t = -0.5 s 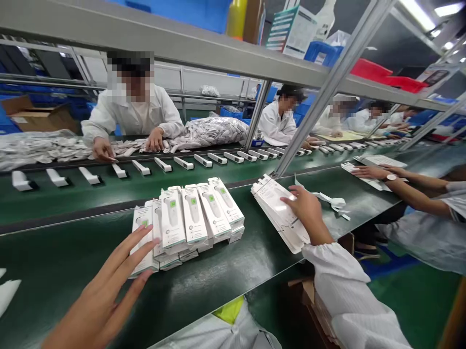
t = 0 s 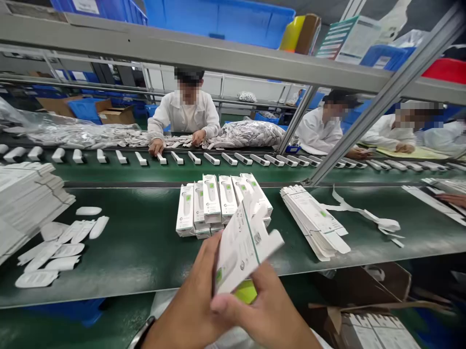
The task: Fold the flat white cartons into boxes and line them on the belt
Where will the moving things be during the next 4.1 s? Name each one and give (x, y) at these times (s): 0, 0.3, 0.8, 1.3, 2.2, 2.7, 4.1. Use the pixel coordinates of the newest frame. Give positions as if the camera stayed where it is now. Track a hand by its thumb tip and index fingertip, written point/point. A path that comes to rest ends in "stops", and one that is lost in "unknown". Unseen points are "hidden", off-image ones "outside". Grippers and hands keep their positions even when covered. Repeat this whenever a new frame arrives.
white thermometer carton: (242, 247) (252, 273) (219, 283) (244, 268) (243, 264) (242, 262) (237, 245)
left hand: (252, 305)/(228, 231) (251, 320)/(222, 247) outside/(234, 287) (237, 301)/(229, 290) (230, 277)/(225, 244) (232, 274)/(227, 241) (228, 273)/(219, 249)
right hand: (213, 301)/(221, 262) outside/(234, 227) (223, 303)/(216, 246) (232, 257)/(233, 249) (209, 304)/(230, 231) (218, 293)/(227, 233) (250, 237)/(247, 220)

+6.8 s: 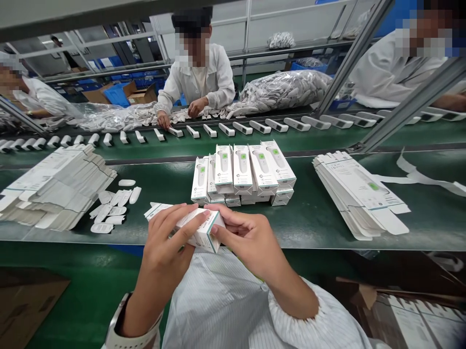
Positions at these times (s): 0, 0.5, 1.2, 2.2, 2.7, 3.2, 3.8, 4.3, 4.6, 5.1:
white thermometer carton: (191, 225) (187, 227) (172, 188) (209, 169) stops
white thermometer carton: hidden hidden (342, 157) (359, 184) (328, 192) (262, 211) (267, 209) stops
left hand: (193, 228)/(207, 216) (187, 231)/(202, 217) (190, 209)/(171, 182) (183, 185)/(192, 168) (247, 232)/(241, 190) (268, 271)/(245, 204) (260, 255)/(250, 208) (262, 258)/(247, 198) (254, 252)/(246, 195) (255, 248)/(251, 200)
right hand: (206, 227)/(203, 206) (204, 226)/(196, 208) (200, 223)/(192, 210) (358, 173)/(385, 169) unknown

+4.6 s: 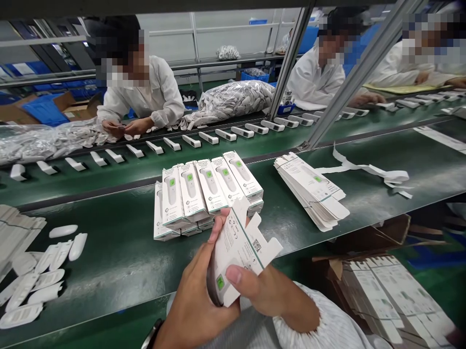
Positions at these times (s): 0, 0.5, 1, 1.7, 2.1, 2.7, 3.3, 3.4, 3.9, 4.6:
white thermometer carton: (240, 254) (240, 249) (237, 247) (236, 233) (197, 297) hidden hidden hidden hidden (119, 314)
left hand: (237, 286)/(217, 222) (237, 280)/(223, 226) (237, 273)/(226, 232) (221, 257)/(227, 249) (194, 293)/(195, 245) outside outside outside (165, 320)/(136, 258) (165, 293)/(170, 277)
right hand: (221, 269)/(208, 226) (223, 253)/(211, 215) (220, 259)/(214, 215) (224, 226)/(232, 210) (209, 287)/(203, 231) unknown

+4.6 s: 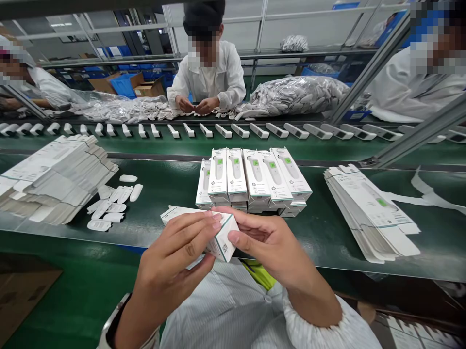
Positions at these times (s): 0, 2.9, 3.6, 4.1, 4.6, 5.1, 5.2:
white thermometer carton: (218, 174) (218, 174) (219, 170) (216, 140) (215, 125) (206, 120) (193, 120)
white thermometer carton: (204, 231) (197, 178) (204, 166) (203, 138) (204, 125) (195, 123) (182, 123)
stack of folded white boxes: (253, 181) (245, 178) (248, 162) (236, 131) (231, 115) (220, 107) (177, 111)
left hand: (209, 243)/(225, 228) (186, 168)/(197, 164) (194, 167)/(203, 165) (199, 141)/(202, 141) (203, 129)/(206, 130) (188, 124)/(189, 124) (182, 124)/(182, 125)
right hand: (225, 237)/(215, 210) (345, 198)/(353, 180) (304, 176)/(290, 164) (276, 142)/(273, 138) (264, 129)/(262, 128) (258, 127)/(259, 124) (259, 130)/(262, 124)

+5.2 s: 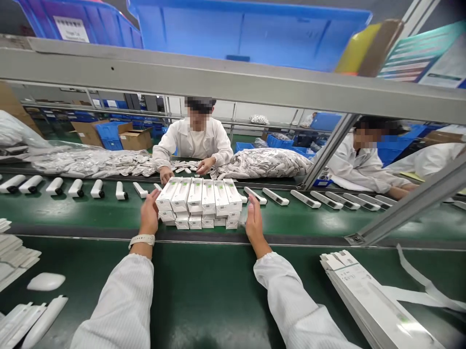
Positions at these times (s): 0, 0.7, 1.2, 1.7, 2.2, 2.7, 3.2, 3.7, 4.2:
white thermometer carton: (371, 305) (385, 317) (242, 347) (198, 316) (318, 245) (301, 245) (303, 244) (265, 221) (245, 228)
left hand: (157, 191)/(158, 189) (169, 237)/(166, 229) outside/(233, 302) outside/(204, 291) (271, 280)/(252, 214) (259, 281)/(275, 234) (267, 278)/(252, 215) (245, 230)/(240, 239) (241, 227)/(241, 209)
right hand: (245, 202)/(248, 194) (365, 279)/(384, 275) (227, 339)/(231, 281) (175, 312)/(197, 254) (309, 290)/(281, 194) (292, 272)/(284, 195) (282, 259)/(283, 205) (252, 211)/(247, 207) (254, 208)/(240, 193)

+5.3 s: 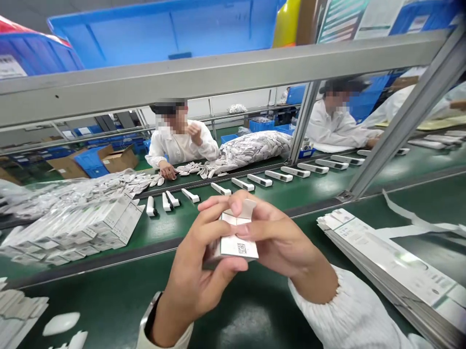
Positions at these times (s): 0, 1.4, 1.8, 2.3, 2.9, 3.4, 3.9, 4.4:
white thermometer carton: (233, 236) (211, 209) (215, 257) (211, 268) (204, 302) stops
white thermometer carton: (386, 267) (386, 267) (386, 267) (380, 260) (322, 225) (243, 223) (225, 202) (209, 227)
left hand: (246, 262)/(240, 230) (205, 221)/(217, 194) (224, 306)/(241, 294) (228, 301)/(242, 289) (313, 297)/(264, 215) (245, 273)/(232, 227) (229, 230)/(224, 205) (214, 247)/(206, 203)
right hand: (235, 230)/(233, 216) (225, 218)/(215, 195) (289, 286)/(283, 287) (369, 242)/(376, 228) (324, 224)/(319, 221) (218, 240)/(223, 195) (229, 201)/(228, 177) (217, 233)/(209, 193)

